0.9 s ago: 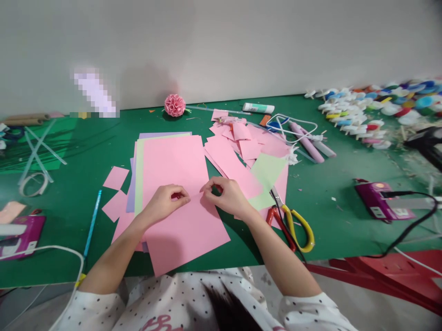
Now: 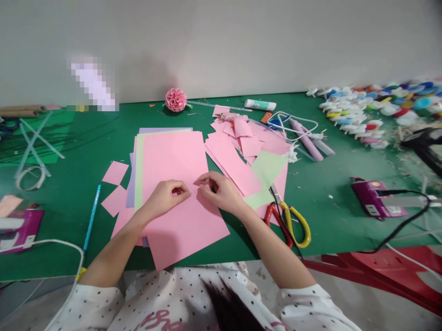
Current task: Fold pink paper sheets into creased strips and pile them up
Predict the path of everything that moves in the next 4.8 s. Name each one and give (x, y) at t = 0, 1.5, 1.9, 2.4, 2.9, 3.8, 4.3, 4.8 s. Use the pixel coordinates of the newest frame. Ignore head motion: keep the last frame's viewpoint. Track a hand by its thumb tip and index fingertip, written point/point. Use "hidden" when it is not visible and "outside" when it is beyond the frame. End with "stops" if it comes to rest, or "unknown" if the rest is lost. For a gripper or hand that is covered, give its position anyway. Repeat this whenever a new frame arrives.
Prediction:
pink paper sheet: (186, 225) (192, 197) (200, 174) (191, 166) (183, 165) (191, 174) (186, 158) (177, 193)
left hand: (189, 194)/(189, 198) (156, 179)/(155, 181) (167, 166)/(164, 159) (169, 169)/(159, 151) (171, 168)/(171, 173) (174, 171)/(175, 164) (145, 163)/(156, 158) (164, 178)/(173, 183)
right hand: (204, 186)/(199, 184) (221, 169)/(220, 172) unknown

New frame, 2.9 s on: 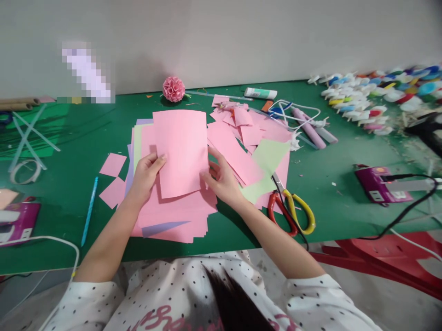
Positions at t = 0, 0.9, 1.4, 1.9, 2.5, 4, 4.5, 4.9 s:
pink paper sheet: (181, 154) (189, 162) (184, 145) (175, 181) (195, 173) (176, 150) (191, 160) (189, 164)
left hand: (169, 156)/(169, 162) (172, 159)/(173, 153) (141, 151)/(153, 147) (161, 166)/(172, 172) (176, 162)/(171, 152) (178, 166)/(180, 176) (190, 176)/(192, 191) (187, 175)/(191, 188)
right hand: (200, 172)/(207, 147) (214, 162)/(224, 142) (220, 163)/(232, 138) (222, 164)/(188, 165) (199, 184)/(197, 174) (197, 179)/(202, 197) (199, 174)/(198, 195) (202, 171)/(205, 190)

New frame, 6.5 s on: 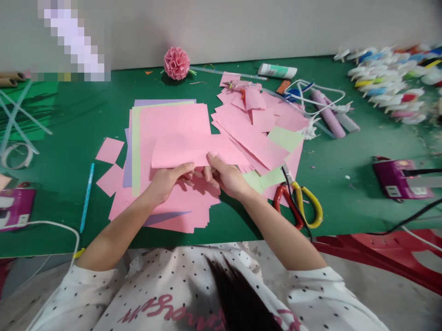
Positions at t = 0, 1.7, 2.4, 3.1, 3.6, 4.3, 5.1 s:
pink paper sheet: (195, 152) (181, 153) (174, 143) (201, 154) (185, 149) (188, 161) (188, 162)
left hand: (194, 163)/(192, 172) (149, 140)/(173, 132) (155, 134)/(150, 125) (144, 131)/(174, 120) (157, 152)/(135, 113) (184, 147)/(185, 130) (177, 143)/(177, 126)
right hand: (214, 148)/(207, 182) (192, 196)/(186, 200) (214, 153)/(216, 160) (220, 165)/(231, 170) (227, 149)/(238, 165) (227, 130)/(232, 131) (224, 132)/(226, 138)

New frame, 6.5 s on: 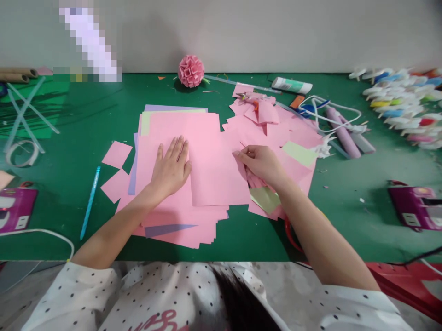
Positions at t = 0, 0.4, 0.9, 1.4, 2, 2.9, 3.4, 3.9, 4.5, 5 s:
pink paper sheet: (195, 170) (197, 170) (196, 171) (196, 170) (196, 171) (196, 169) (199, 157) stops
left hand: (188, 161)/(187, 142) (188, 162)/(188, 142) (187, 161)/(187, 141) (187, 161)/(187, 142) (187, 161)/(186, 141) (189, 161)/(189, 145) (192, 164)/(194, 148) (190, 166)/(191, 146) stops
right hand: (232, 152)/(242, 162) (235, 155)/(243, 164) (235, 158)/(244, 165) (235, 157)/(246, 166) (235, 158)/(246, 165) (229, 164)/(253, 168) (235, 154)/(257, 162) (241, 156)/(252, 171) (237, 159)/(250, 171) (237, 158)/(252, 171)

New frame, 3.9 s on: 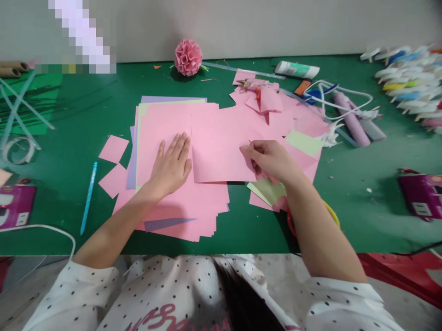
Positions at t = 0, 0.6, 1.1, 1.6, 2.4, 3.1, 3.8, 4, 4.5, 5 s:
pink paper sheet: (198, 146) (197, 147) (198, 147) (198, 147) (198, 145) (198, 146) (198, 146) (198, 146) (199, 147) (223, 151)
left hand: (188, 159)/(189, 138) (188, 159)/(189, 139) (187, 159)/(189, 138) (187, 159)/(189, 138) (195, 178)/(194, 151) (201, 183)/(193, 154) (201, 183)/(194, 153) (201, 184)/(193, 154) (203, 184)/(195, 154) (205, 187)/(194, 154)
right hand: (241, 147)/(252, 162) (237, 150)/(250, 162) (236, 149)/(252, 162) (237, 148)/(253, 163) (235, 157)/(262, 165) (234, 168)/(261, 173) (235, 172)/(258, 175) (235, 173)/(258, 175) (236, 174)/(257, 175) (239, 175)/(259, 176)

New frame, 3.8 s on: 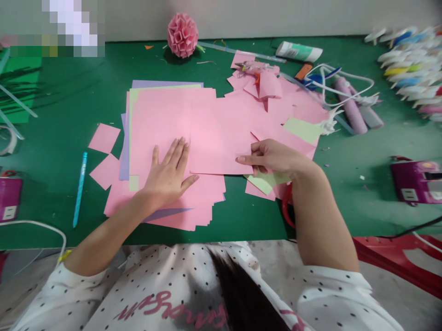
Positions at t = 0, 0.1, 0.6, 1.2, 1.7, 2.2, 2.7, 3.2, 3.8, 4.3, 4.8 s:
pink paper sheet: (193, 135) (193, 135) (194, 136) (218, 139) (234, 112) (183, 143) (202, 148) (184, 185) (186, 201) stops
left hand: (196, 174)/(189, 143) (196, 174)/(188, 143) (198, 175)/(190, 143) (200, 178)/(189, 144) (169, 145)/(169, 117) unknown
right hand: (231, 161)/(254, 164) (231, 162)/(254, 164) (232, 164)/(253, 164) (235, 164)/(255, 166) (254, 155)/(249, 135) (191, 179)/(189, 144) (207, 146)/(213, 158) (188, 175)/(205, 179) (214, 159)/(209, 147) (213, 162)/(212, 152) (212, 163)/(212, 154)

